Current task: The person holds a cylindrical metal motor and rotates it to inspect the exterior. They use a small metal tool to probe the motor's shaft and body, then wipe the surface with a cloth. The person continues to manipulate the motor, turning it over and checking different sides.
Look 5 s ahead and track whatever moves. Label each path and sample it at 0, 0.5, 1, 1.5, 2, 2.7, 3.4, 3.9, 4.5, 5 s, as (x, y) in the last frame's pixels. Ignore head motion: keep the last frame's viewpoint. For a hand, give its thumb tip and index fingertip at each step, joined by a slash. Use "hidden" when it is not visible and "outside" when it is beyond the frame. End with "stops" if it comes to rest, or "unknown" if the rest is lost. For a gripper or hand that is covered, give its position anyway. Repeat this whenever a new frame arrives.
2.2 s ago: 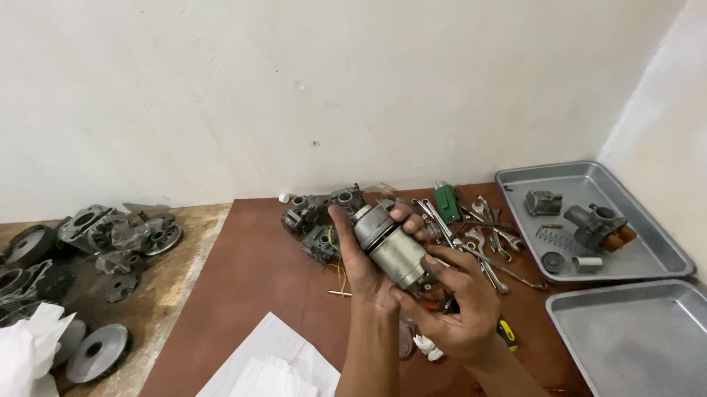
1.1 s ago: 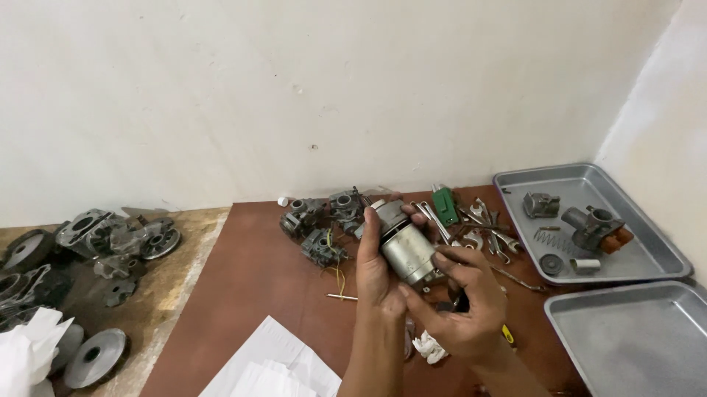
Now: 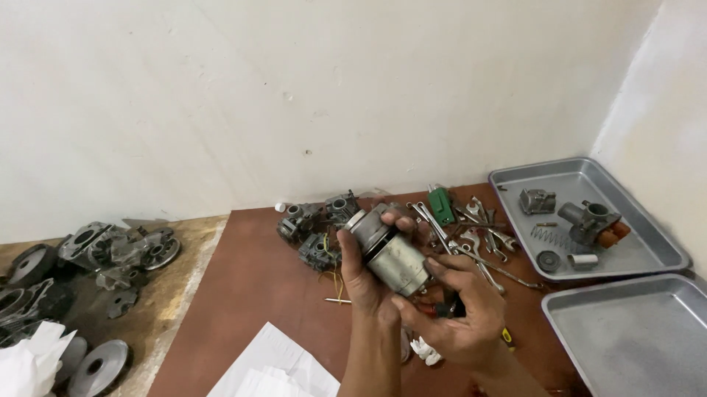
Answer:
large cylindrical silver starter motor: (389, 253) (386, 252) (383, 252) (386, 254) (379, 258) (444, 279) (384, 250) (388, 257) stops
small metal wrench: (451, 300) (447, 299) (445, 295) (447, 292) (445, 294) (489, 303) (433, 284) (441, 291) stops
left hand: (339, 234)/(376, 205) (344, 230)/(375, 200) (337, 230)/(372, 213) (347, 238)/(372, 203) (361, 249)/(367, 199) (408, 247)/(442, 221) (342, 228)/(366, 203) (352, 241)/(382, 200) (361, 247)/(389, 188) (348, 253)/(387, 187)
right hand: (400, 301)/(433, 268) (397, 307)/(429, 269) (424, 286)/(434, 273) (431, 285)/(425, 277) (424, 287)/(422, 278) (457, 324)/(477, 278) (394, 297)/(420, 248) (390, 302)/(420, 255) (396, 300)/(427, 257) (396, 306)/(426, 257)

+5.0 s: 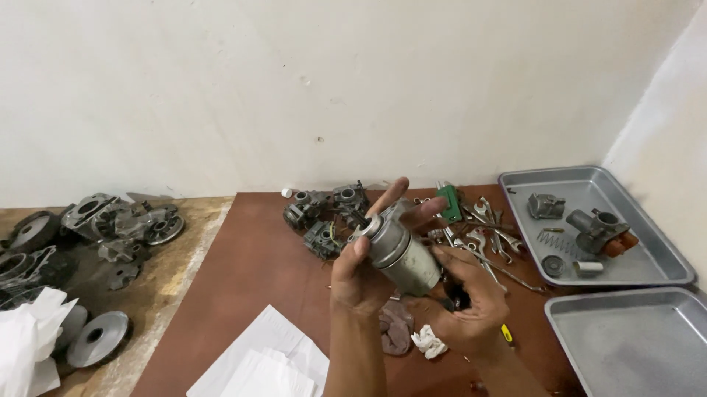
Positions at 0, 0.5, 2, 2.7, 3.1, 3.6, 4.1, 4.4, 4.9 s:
large cylindrical silver starter motor: (402, 254) (402, 246) (393, 242) (380, 237) (376, 234) (373, 233) (391, 239) stops
small metal wrench: (454, 291) (454, 289) (436, 269) (464, 240) (453, 227) (454, 225) (474, 231) (472, 231) (461, 231)
left hand: (364, 244)/(405, 181) (382, 224)/(410, 189) (361, 224)/(381, 192) (348, 218)/(366, 189) (344, 217)/(361, 190) (341, 216)/(358, 190) (359, 216)/(380, 192) (362, 213)/(383, 203) (368, 208)/(393, 208)
right hand: (405, 302)/(439, 254) (403, 292)/(432, 252) (430, 267)/(428, 260) (480, 228)/(466, 215) (456, 230)/(441, 220) (458, 223)/(459, 212) (488, 226)/(493, 218) (489, 220)/(490, 211) (480, 218)/(481, 208)

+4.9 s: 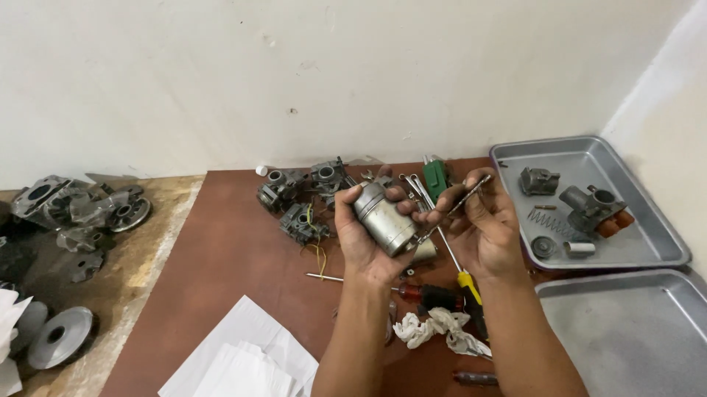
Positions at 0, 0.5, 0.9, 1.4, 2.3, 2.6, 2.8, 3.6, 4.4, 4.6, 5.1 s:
large cylindrical silver starter motor: (382, 218) (374, 214) (382, 214) (377, 213) (381, 212) (371, 211) (368, 209) (369, 209) (366, 210) (368, 209) (372, 211)
small metal wrench: (454, 208) (424, 213) (458, 211) (449, 216) (443, 214) (434, 221) (428, 220) (434, 211) (426, 222) stops
left hand: (350, 185)/(378, 185) (336, 182)/(366, 182) (347, 181)/(373, 183) (344, 182)/(365, 181) (348, 181)/(366, 171) (340, 182)/(354, 165) stops
right hand: (475, 194)/(476, 183) (445, 200)/(438, 191) (479, 200)/(479, 190) (441, 215)/(433, 213) (453, 215)/(429, 221) (425, 220)/(417, 217) (416, 222)/(408, 217) (442, 211)/(422, 210) (412, 214)/(409, 221) (407, 221)/(409, 217) (410, 219)/(413, 218)

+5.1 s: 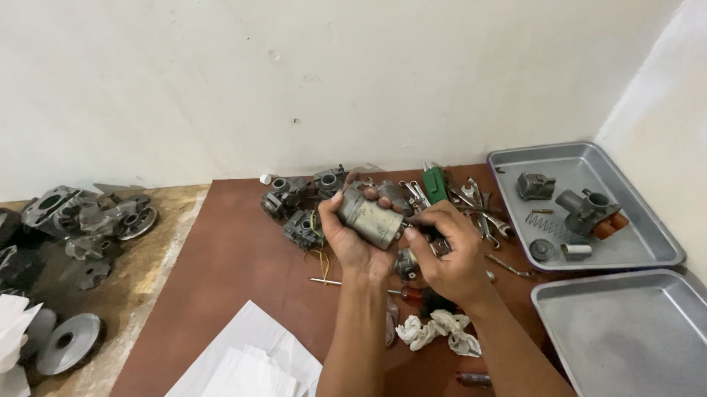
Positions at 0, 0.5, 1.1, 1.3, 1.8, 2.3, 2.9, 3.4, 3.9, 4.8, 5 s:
large cylindrical silver starter motor: (370, 218) (372, 217) (371, 219) (372, 219) (373, 219) (373, 219) (387, 220) (382, 221) (382, 219) (364, 215) (347, 210)
small metal wrench: (425, 230) (431, 234) (430, 236) (431, 237) (432, 236) (425, 235) (426, 244) (417, 247) (418, 245) (422, 254) (437, 257)
left hand: (335, 195)/(349, 174) (338, 193)/(351, 169) (338, 197)/(351, 172) (337, 198)/(349, 172) (338, 199)/(351, 174) (338, 197)/(354, 170) (356, 196)/(379, 166) (353, 192)/(368, 169) (351, 188)/(369, 167) (326, 183)/(349, 163) (310, 182)/(332, 162)
right hand: (407, 227)/(410, 225) (410, 219)/(408, 234) (409, 223)/(408, 232) (410, 222)/(405, 235) (411, 225)/(408, 231) (393, 241)/(404, 230) (383, 254)/(405, 229) (374, 250)/(401, 227) (376, 248)/(401, 225) (400, 241)/(404, 243) (415, 249)/(418, 252)

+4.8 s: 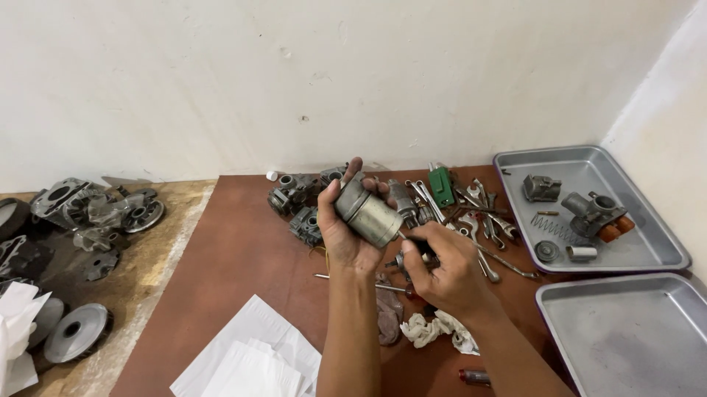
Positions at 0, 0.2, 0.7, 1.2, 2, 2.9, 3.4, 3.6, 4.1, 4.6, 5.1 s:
large cylindrical silver starter motor: (368, 214) (350, 209) (349, 222) (296, 216) (295, 208) (314, 210) (361, 216) (398, 223) (408, 225) (403, 234) (401, 235)
small metal wrench: (425, 253) (440, 256) (474, 322) (458, 344) (528, 312) (517, 323) stops
long thin metal bolt: (403, 237) (405, 239) (450, 334) (425, 339) (411, 344) stops
long thin metal bolt: hidden hidden (504, 309) (504, 309) (504, 309) (473, 316) (420, 327) stops
left hand: (331, 182)/(353, 162) (315, 181)/(337, 161) (315, 201)/(339, 174) (318, 196)/(349, 167) (314, 252)/(340, 228) (298, 194)/(330, 162) (334, 189)/(352, 159) (381, 195)/(399, 163) (387, 198)/(412, 166) (368, 204)/(415, 170) (363, 201)/(415, 172)
right hand: (403, 240)/(407, 242) (418, 249)/(421, 252) (469, 331)/(473, 333) (457, 345)/(455, 329) (511, 355)/(520, 347) (479, 335)/(471, 318) (413, 281)/(421, 239) (379, 264)/(414, 211) (385, 252)/(415, 217) (376, 255)/(421, 215) (387, 253)/(409, 223)

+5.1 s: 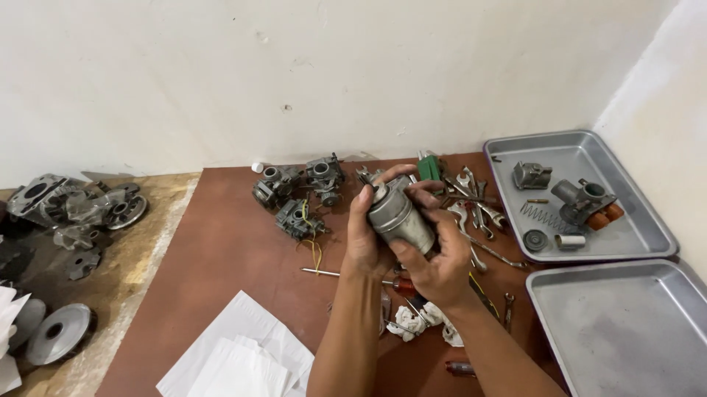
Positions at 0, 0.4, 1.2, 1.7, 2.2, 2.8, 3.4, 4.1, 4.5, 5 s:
large cylindrical silver starter motor: (400, 221) (405, 216) (422, 202) (423, 203) (405, 212) (468, 202) (462, 202) (454, 194) (448, 192) (453, 187)
left hand: (362, 188)/(412, 160) (369, 182)/(411, 156) (361, 164)/(416, 153) (355, 166)/(417, 152) (329, 174)/(414, 148) (401, 206)/(436, 162) (384, 215)/(426, 165) (375, 196)/(414, 162) (377, 200)/(411, 162) (355, 187)/(397, 145)
right hand: (387, 238)/(408, 209) (411, 224)/(407, 208) (466, 184)/(413, 204) (469, 188)/(412, 207) (397, 238)/(413, 204) (504, 198)/(450, 216) (501, 197)/(453, 222) (434, 211)/(473, 189) (468, 204)/(466, 178) (496, 187)/(448, 199)

